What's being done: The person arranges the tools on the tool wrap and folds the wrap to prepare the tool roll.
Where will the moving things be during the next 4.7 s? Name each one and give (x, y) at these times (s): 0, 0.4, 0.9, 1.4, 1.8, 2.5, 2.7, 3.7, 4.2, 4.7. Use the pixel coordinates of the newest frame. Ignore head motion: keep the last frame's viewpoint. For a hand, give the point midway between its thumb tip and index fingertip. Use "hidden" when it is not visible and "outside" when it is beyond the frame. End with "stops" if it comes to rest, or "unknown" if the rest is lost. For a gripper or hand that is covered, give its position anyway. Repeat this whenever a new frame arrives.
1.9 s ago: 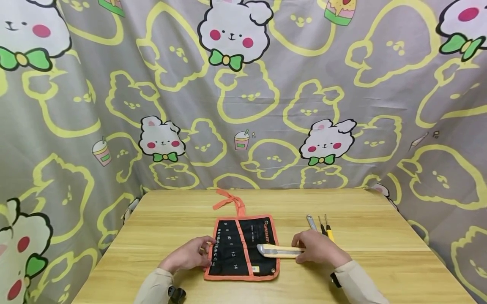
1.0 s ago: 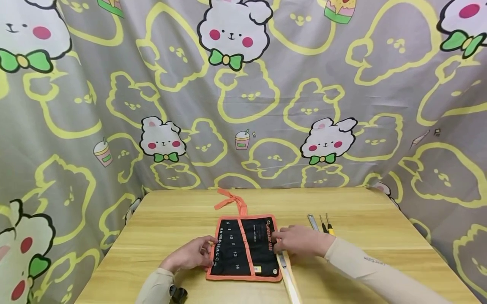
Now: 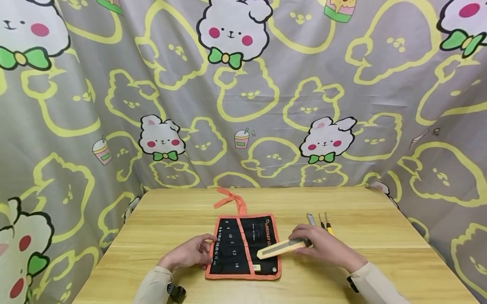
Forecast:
yellow and grey utility knife: (283, 247) (273, 250) (273, 252) (272, 253) (271, 252) (270, 252) (271, 251) (268, 253) stops
right hand: (291, 251) (280, 252) (285, 254) (294, 257) (288, 256) (289, 255) (288, 254) (283, 257) stops

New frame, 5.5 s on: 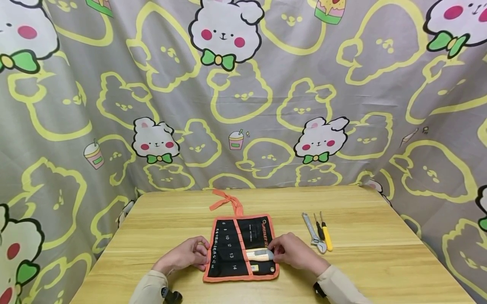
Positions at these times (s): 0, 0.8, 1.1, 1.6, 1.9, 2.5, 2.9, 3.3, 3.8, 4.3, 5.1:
right hand: (271, 258) (267, 259) (265, 258) (264, 259) (266, 260) (268, 259) (271, 244) (303, 228) (320, 240) (320, 243) (318, 248)

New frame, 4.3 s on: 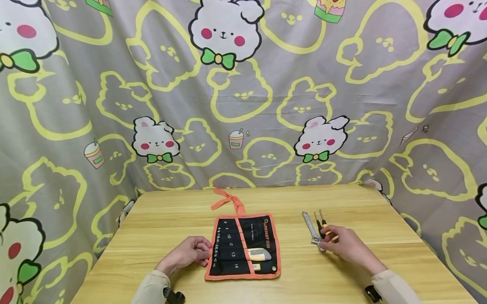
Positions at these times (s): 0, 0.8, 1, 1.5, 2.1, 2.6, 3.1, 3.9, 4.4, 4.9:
silver adjustable wrench: (313, 231) (308, 232) (304, 234) (300, 240) (296, 241) (299, 242) (298, 231) (269, 239) stops
right hand: (321, 241) (318, 247) (316, 249) (314, 251) (312, 246) (316, 239) (315, 226) (285, 235) (288, 237) (283, 236)

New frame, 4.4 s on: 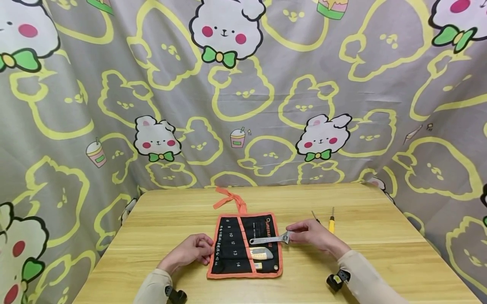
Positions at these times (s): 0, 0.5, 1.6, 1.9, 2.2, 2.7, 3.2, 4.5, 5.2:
silver adjustable wrench: (271, 239) (269, 238) (268, 241) (268, 241) (266, 242) (265, 242) (265, 241) (263, 241) (261, 241)
right hand: (289, 236) (285, 235) (286, 241) (284, 242) (280, 243) (279, 242) (279, 243) (274, 241) (271, 242)

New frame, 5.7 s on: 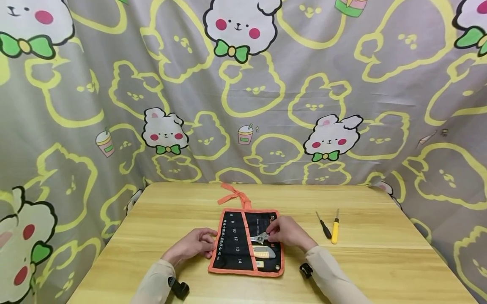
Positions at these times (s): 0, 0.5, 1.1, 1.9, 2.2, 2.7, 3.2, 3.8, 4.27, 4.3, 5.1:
yellow-handled screwdriver: (336, 227) (336, 227) (336, 227) (336, 227) (336, 227) (336, 227) (329, 222) (328, 218) (329, 218) stops
right hand: (269, 239) (262, 239) (261, 237) (301, 220) (322, 217) (345, 222) (339, 228) (338, 226) (344, 229) (344, 229) (348, 226)

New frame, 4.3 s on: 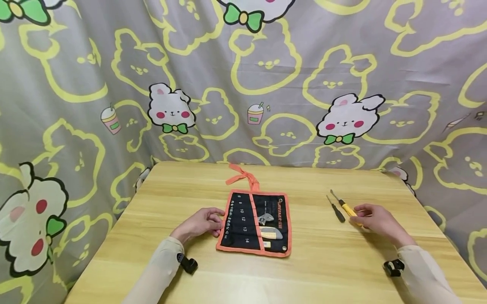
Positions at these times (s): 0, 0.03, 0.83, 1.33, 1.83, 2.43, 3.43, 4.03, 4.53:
yellow-handled screwdriver: (345, 208) (346, 208) (351, 209) (348, 204) (325, 205) (300, 207) (284, 217) (278, 215) (274, 214)
right hand: (355, 216) (355, 216) (359, 214) (354, 208) (332, 207) (309, 208) (294, 216) (287, 214) (282, 212)

